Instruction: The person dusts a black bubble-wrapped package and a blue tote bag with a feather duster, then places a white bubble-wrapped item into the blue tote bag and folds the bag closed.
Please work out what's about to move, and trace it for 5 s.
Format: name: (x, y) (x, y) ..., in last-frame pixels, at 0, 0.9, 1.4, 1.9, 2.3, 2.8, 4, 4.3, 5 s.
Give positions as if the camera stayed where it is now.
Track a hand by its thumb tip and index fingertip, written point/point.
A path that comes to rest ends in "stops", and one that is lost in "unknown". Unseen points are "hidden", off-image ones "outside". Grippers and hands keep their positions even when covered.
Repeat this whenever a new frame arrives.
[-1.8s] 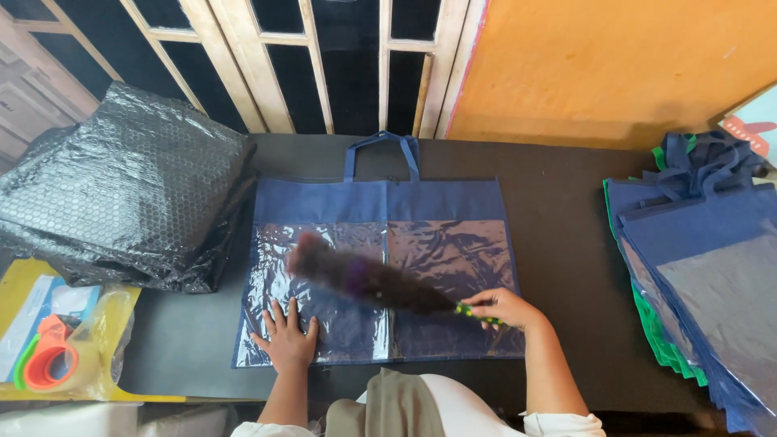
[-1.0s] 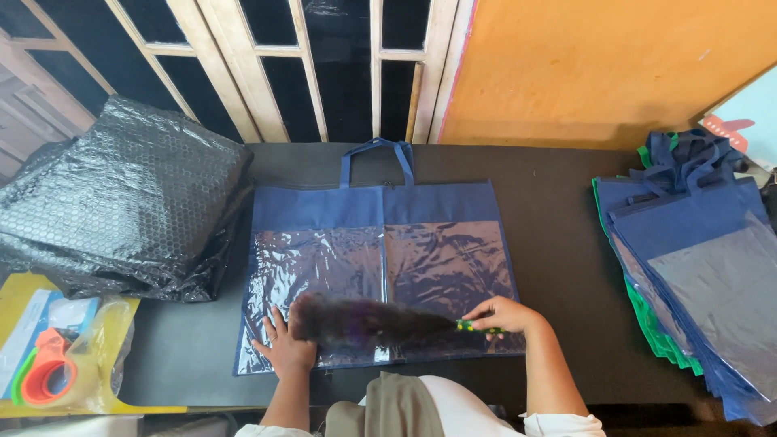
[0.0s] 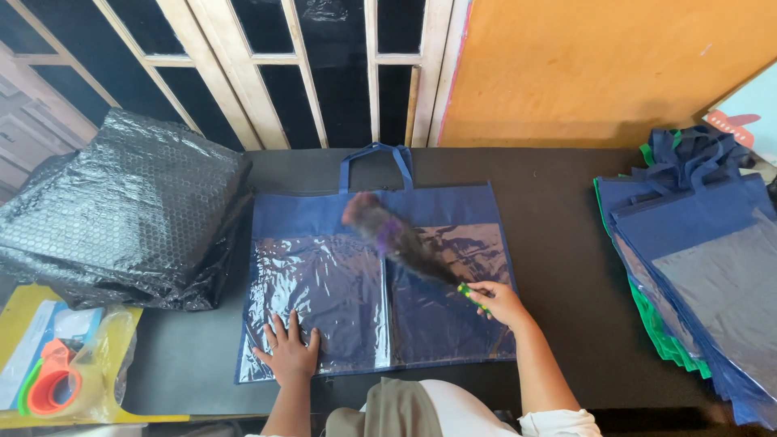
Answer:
feather duster with green handle: (410, 250) (513, 253) (482, 267) (450, 319) (513, 255) (507, 252) (579, 265) stops
blue tote bag with clear window: (381, 280) (381, 280) (381, 280) (381, 280) (381, 280) (381, 280) (381, 280) (368, 272) (250, 209)
left hand: (315, 329)/(292, 311) (314, 329)/(292, 312) (314, 330)/(292, 313) (314, 330)/(292, 313) (314, 330)/(292, 313) (314, 330)/(291, 313) (449, 338)/(432, 273) (411, 270)/(413, 255) (212, 288)/(183, 285)
right hand: (471, 294)/(467, 285) (555, 319)/(553, 308) (540, 326)/(538, 314) (528, 347)/(518, 338) (544, 312)/(544, 302) (547, 316)/(551, 307) (462, 277)/(456, 262) (430, 322)/(456, 260) (388, 355)/(404, 302)

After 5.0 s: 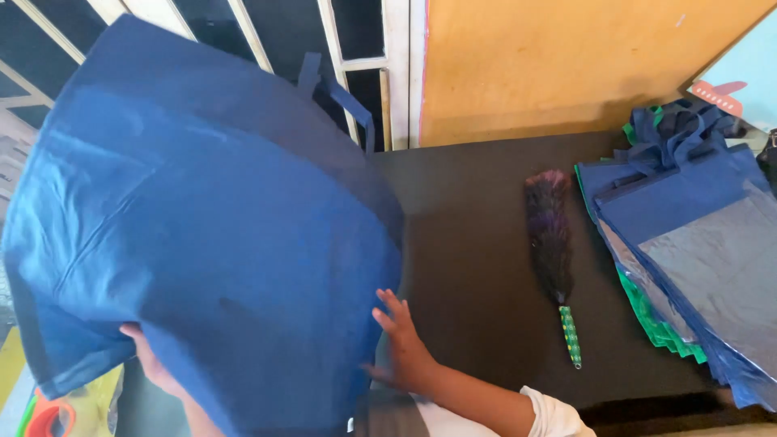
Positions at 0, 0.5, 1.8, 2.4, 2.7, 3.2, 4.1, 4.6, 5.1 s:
feather duster with green handle: (552, 259) (552, 259) (546, 255) (343, 254) (316, 304) (308, 338) (340, 257) (375, 310) (374, 288)
blue tote bag with clear window: (218, 231) (342, 294) (374, 279) stops
left hand: (185, 314)/(156, 313) (247, 360)/(210, 379) (314, 360)/(285, 340) (318, 359)/(303, 331) (318, 360)/(303, 336) (316, 358)/(302, 343) (319, 358)/(302, 330) stops
right hand: (363, 366)/(370, 314) (417, 336)/(433, 291) (552, 309)/(575, 300) (433, 307)/(428, 290) (406, 304)/(403, 295) (399, 313)/(393, 311) (410, 290)/(408, 286) (461, 314)/(457, 310) (467, 309)/(462, 304)

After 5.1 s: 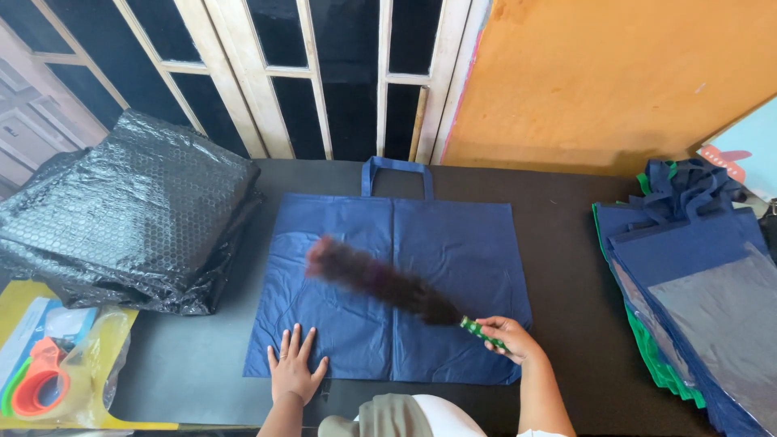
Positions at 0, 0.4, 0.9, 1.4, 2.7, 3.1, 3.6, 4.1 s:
feather duster with green handle: (403, 293) (445, 252) (411, 304) (402, 298) (476, 296) (535, 268) (490, 280) (473, 292)
right hand: (481, 328)/(476, 323) (488, 307)/(486, 303) (485, 328)/(480, 323) (480, 327)/(474, 321) (553, 362)/(548, 356) (559, 333)/(558, 332) (547, 345)/(544, 342) (545, 349)/(541, 345)

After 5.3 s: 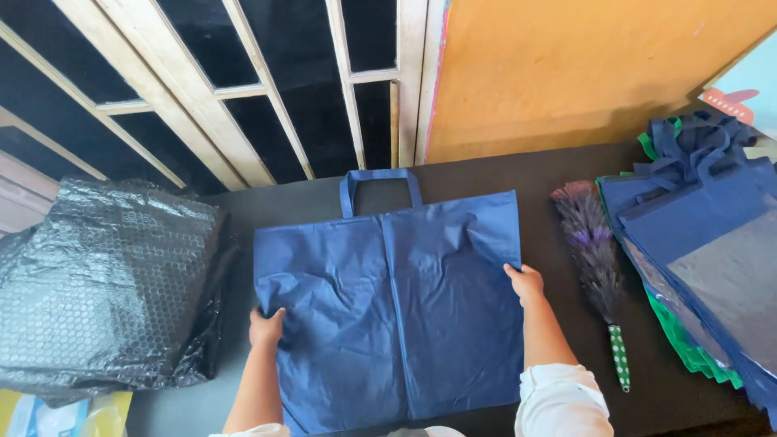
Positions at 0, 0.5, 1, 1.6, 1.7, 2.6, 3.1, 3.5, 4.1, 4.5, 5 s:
blue tote bag with clear window: (396, 310) (368, 175) (392, 273) (392, 281) (393, 283) stops
left hand: (287, 304)/(262, 304) (218, 239)/(204, 229) (216, 309)/(231, 298) (269, 382)/(257, 379) (275, 391)/(247, 388) (391, 380)/(393, 376) (383, 372)/(388, 368) (384, 373)/(387, 368) (422, 399)/(412, 394) (375, 356)/(385, 329) (393, 382)/(382, 334)
right hand: (501, 261)/(515, 261) (599, 190)/(598, 184) (554, 258)/(548, 253) (542, 320)/(546, 299) (543, 324)/(546, 304) (399, 397)/(414, 382) (405, 379)/(413, 381) (459, 373)/(472, 377) (443, 378)/(447, 356) (444, 368)/(439, 362) (511, 354)/(512, 350)

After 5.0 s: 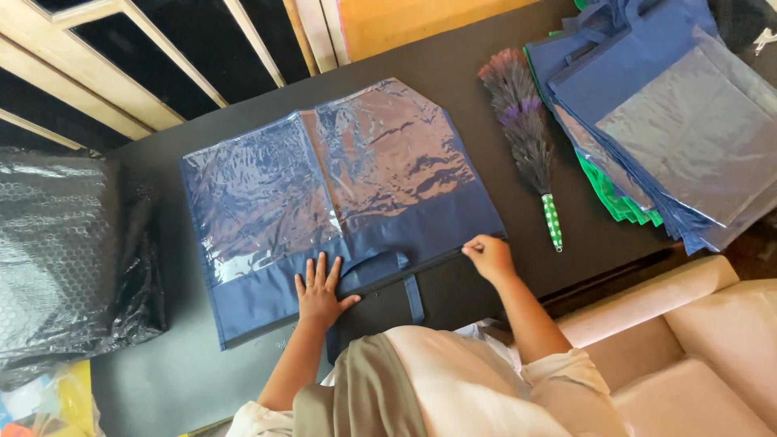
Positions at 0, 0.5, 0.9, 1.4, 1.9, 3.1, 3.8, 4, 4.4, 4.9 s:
blue tote bag with clear window: (336, 212) (335, 212) (328, 213) (332, 204) (337, 215) (339, 210) (354, 143) stops
left hand: (358, 299)/(338, 259) (380, 279)/(363, 242) (478, 261)/(478, 242) (486, 247)/(478, 243) (446, 262)/(438, 261) (220, 348)/(218, 354) (293, 312)/(295, 302) (360, 317)/(367, 310) (463, 343)/(463, 336) (496, 340)/(486, 330)
right hand: (466, 250)/(467, 246) (493, 242)/(493, 237) (492, 244)/(488, 238) (496, 264)/(498, 236) (493, 265)/(494, 238) (494, 267)/(500, 234) (469, 343)/(486, 316) (491, 387)/(509, 369) outside outside

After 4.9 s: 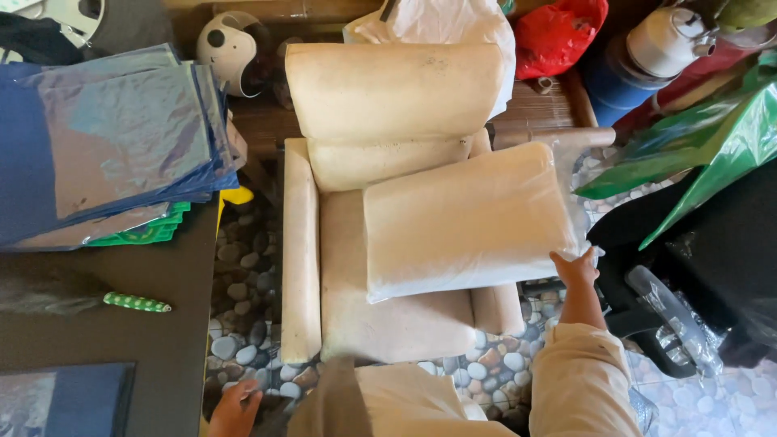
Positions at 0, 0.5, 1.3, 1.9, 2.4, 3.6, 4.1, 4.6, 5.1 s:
feather duster with green handle: (46, 291) (46, 291) (46, 291) (46, 291) (46, 291) outside outside outside outside
white pillow wrapped in clear plastic: (469, 222) (431, 247) (301, 280) outside outside outside stops
left hand: (261, 384)/(259, 381) (310, 321)/(316, 325) outside outside outside outside outside outside outside
right hand: (552, 252)/(589, 248) (480, 287)/(504, 307) (522, 234)/(543, 210) (25, 422)/(43, 394) (97, 376)/(118, 349) outside outside outside outside

